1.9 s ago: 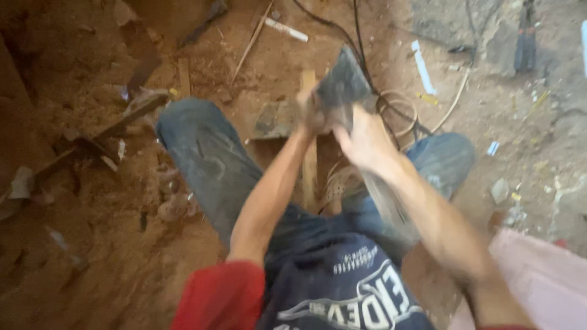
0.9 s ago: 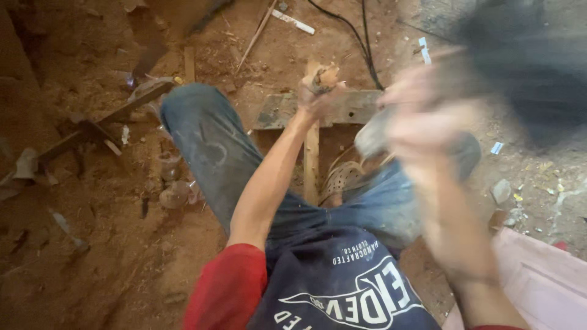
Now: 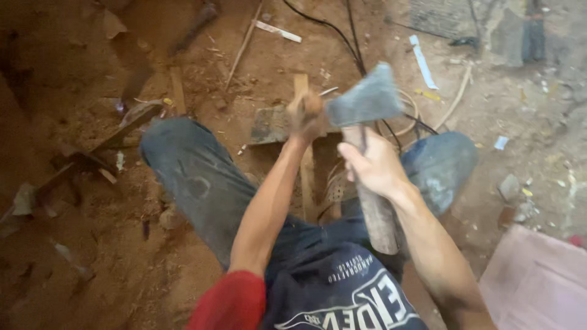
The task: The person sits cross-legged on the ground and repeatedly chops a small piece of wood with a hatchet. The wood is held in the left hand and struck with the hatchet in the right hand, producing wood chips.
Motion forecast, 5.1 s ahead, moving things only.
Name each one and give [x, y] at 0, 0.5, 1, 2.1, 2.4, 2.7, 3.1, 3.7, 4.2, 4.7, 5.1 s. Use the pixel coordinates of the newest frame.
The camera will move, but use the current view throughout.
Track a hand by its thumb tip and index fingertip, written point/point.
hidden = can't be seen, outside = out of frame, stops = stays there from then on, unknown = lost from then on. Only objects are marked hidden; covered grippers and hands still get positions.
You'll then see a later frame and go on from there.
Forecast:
hatchet with wooden handle: [362, 139] [358, 157] [362, 149] [358, 133] [389, 129] [343, 149] [500, 111] [386, 163] [377, 156] [375, 155] [392, 126]
chisel with frayed wooden handle: [308, 110] [315, 63] [303, 64] [313, 111] [314, 103] [309, 127] [317, 114] [321, 113] [315, 74] [319, 78] [306, 82]
narrow wooden beam with slot: [307, 163] [307, 163] [305, 135] [310, 162] stops
left hand: [327, 95]/[321, 90] [329, 61]/[325, 59] [323, 37]/[319, 43] [335, 106]/[327, 96] [332, 103]/[327, 95] [332, 123]/[325, 118] [336, 107]/[327, 102] [348, 96]/[335, 98] [342, 70]/[329, 77] [342, 70]/[334, 73] [328, 71]/[323, 76]
right hand: [346, 147]/[350, 148] [347, 156]/[348, 160] [348, 149]/[348, 151] [338, 135]/[356, 137] [374, 145]/[383, 126] [328, 152]/[336, 139] [414, 113]/[418, 102] [371, 162]/[371, 167] [359, 160]/[362, 161] [359, 161]/[362, 163] [371, 134]/[378, 116]

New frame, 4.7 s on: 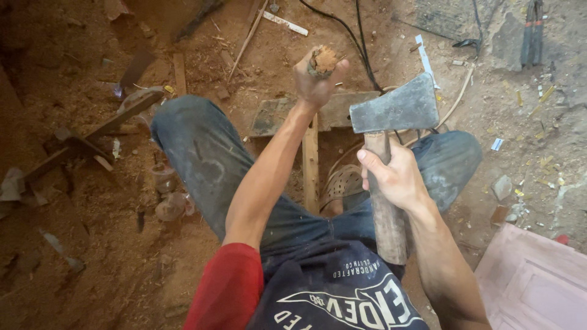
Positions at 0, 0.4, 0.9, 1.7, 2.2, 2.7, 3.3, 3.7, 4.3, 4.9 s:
hatchet with wooden handle: [379, 147] [400, 117] [368, 79] [395, 67] [513, 70] [539, 72] [483, 91] [354, 116] [352, 117] [358, 118]
chisel with frayed wooden handle: [321, 67] [308, 70] [291, 75] [315, 76] [317, 73] [317, 76] [310, 87] [311, 88] [311, 90] [314, 100]
left hand: [345, 59]/[337, 61] [331, 60]/[325, 65] [316, 63]/[306, 74] [339, 78]/[328, 74] [339, 71]/[329, 71] [337, 69]/[328, 63] [333, 85]/[322, 78] [332, 78]/[324, 68] [326, 76]/[321, 68] [326, 77]/[322, 66]
right hand: [362, 152]/[364, 155] [378, 125]/[385, 107] [347, 97]/[361, 87] [360, 74]/[362, 89] [447, 45]/[459, 4] [469, 57]/[483, 4] [455, 66]/[459, 50] [342, 130]/[352, 114] [336, 133]/[348, 109] [344, 121]/[355, 95]

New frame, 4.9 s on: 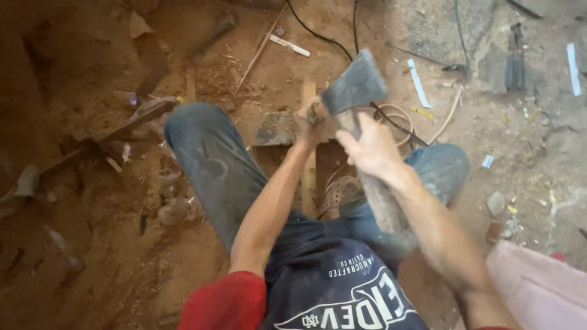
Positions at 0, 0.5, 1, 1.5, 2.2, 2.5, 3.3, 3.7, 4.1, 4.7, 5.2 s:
hatchet with wooden handle: [352, 124] [333, 114] [451, 57] [444, 76] [411, 64] [346, 121] [362, 140] [339, 171] [335, 160] [338, 158] [337, 164]
chisel with frayed wooden handle: [314, 114] [306, 107] [316, 96] [315, 97] [318, 92] [313, 122] [319, 92] [323, 98] [326, 94] [324, 71] [318, 86]
narrow wooden beam with slot: [310, 160] [310, 160] [310, 160] [310, 160] [310, 160] [310, 160] [310, 160] [311, 172] [306, 128] [319, 145] [316, 162]
left hand: [324, 93]/[321, 84] [325, 104]/[319, 92] [336, 106]/[328, 96] [334, 100]/[327, 92] [332, 95]/[326, 91] [325, 108]/[324, 96] [331, 92]/[325, 95] [336, 94]/[331, 93] [335, 80]/[328, 77] [337, 73]/[331, 75] [330, 79]/[325, 79]
right hand: [340, 125]/[350, 104] [325, 115]/[337, 98] [363, 74]/[380, 62] [413, 52]/[428, 20] [393, 45]/[408, 33] [337, 131]/[342, 129] [349, 145]/[350, 148] [328, 166]/[328, 168] [326, 163]/[324, 165] [323, 166]/[323, 168] [324, 168]/[323, 169]

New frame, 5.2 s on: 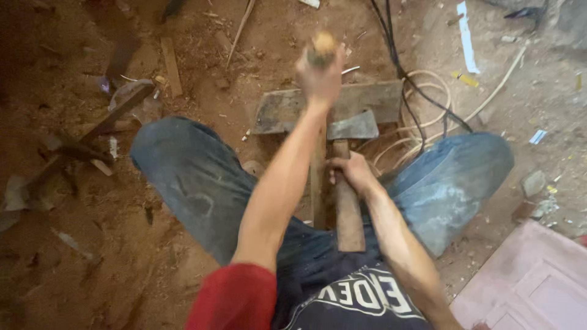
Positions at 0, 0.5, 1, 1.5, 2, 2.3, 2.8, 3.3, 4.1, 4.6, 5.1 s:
hatchet with wooden handle: [343, 156] [360, 150] [379, 161] [409, 188] [390, 178] [342, 175] [565, 217] [392, 203] [391, 196] [425, 200] [416, 179]
chisel with frayed wooden handle: [321, 53] [307, 7] [304, 51] [323, 107] [314, 107] [309, 128] [321, 89] [326, 128] [321, 76] [307, 93] [313, 96]
left hand: [338, 43]/[331, 40] [328, 3]/[320, 12] [332, 44]/[330, 50] [350, 102]/[335, 97] [340, 115]/[331, 104] [330, 120]/[330, 100] [344, 96]/[333, 95] [360, 117]/[348, 107] [355, 75]/[344, 71] [341, 83]/[323, 87] [341, 99]/[331, 93]
right hand: [327, 163]/[326, 161] [344, 158]/[347, 155] [359, 171]/[362, 165] [385, 199]/[387, 188] [378, 203]/[391, 190] [338, 194]/[357, 178] [394, 215]/[418, 189] [370, 204]/[373, 204] [368, 204]/[372, 200] [398, 207]/[408, 184] [395, 197]/[420, 171]

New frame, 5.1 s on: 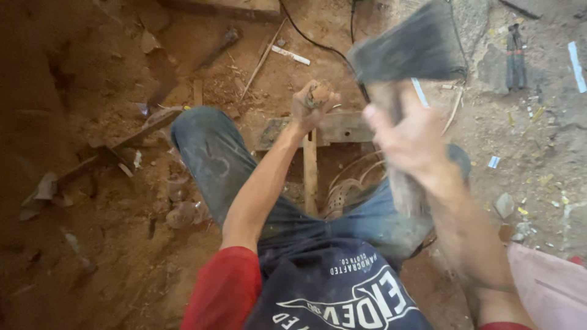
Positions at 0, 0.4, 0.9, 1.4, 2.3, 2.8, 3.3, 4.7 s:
hatchet with wooden handle: [387, 101] [345, 139] [340, 127] [349, 112] [406, 81] [356, 122] [339, 117] [385, 78]
chisel with frayed wooden handle: [316, 98] [313, 126] [310, 104] [317, 104] [320, 88] [311, 120] [313, 108] [321, 86]
left hand: [337, 100]/[329, 95] [334, 106]/[327, 97] [336, 102]/[327, 93] [336, 106]/[328, 94] [336, 99]/[327, 92] [317, 105]/[321, 93] [326, 103]/[327, 90] [339, 91]/[329, 87]
right hand: [375, 113]/[390, 99] [335, 139]/[350, 128] [329, 137]/[333, 123] [340, 120]/[351, 106] [391, 97]/[401, 91] [347, 133]/[355, 118] [330, 126]/[339, 111] [370, 90]/[378, 90]

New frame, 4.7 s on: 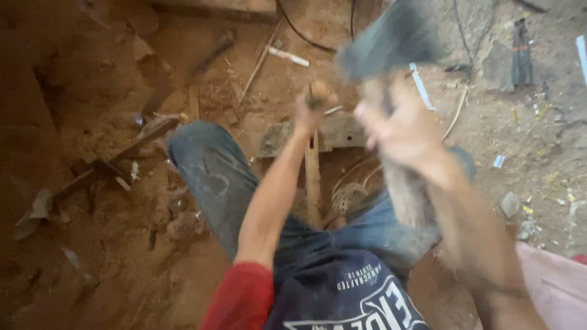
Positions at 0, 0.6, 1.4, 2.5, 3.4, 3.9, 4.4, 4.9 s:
hatchet with wooden handle: [379, 96] [359, 99] [350, 145] [353, 147] [347, 150] stops
chisel with frayed wooden handle: [316, 97] [311, 96] [321, 98] [316, 80] [330, 75] [306, 69] [314, 74] [314, 75]
left hand: [334, 102]/[324, 98] [329, 103]/[323, 97] [339, 87]/[329, 91] [325, 69]/[320, 66] [338, 71]/[338, 72] [326, 63]/[321, 69] [334, 70]/[331, 72] [331, 71]/[326, 75]
right hand: [365, 109]/[373, 107] [350, 112]/[355, 105] [339, 138]/[337, 142] [339, 140]/[342, 148] [336, 143]/[341, 150] stops

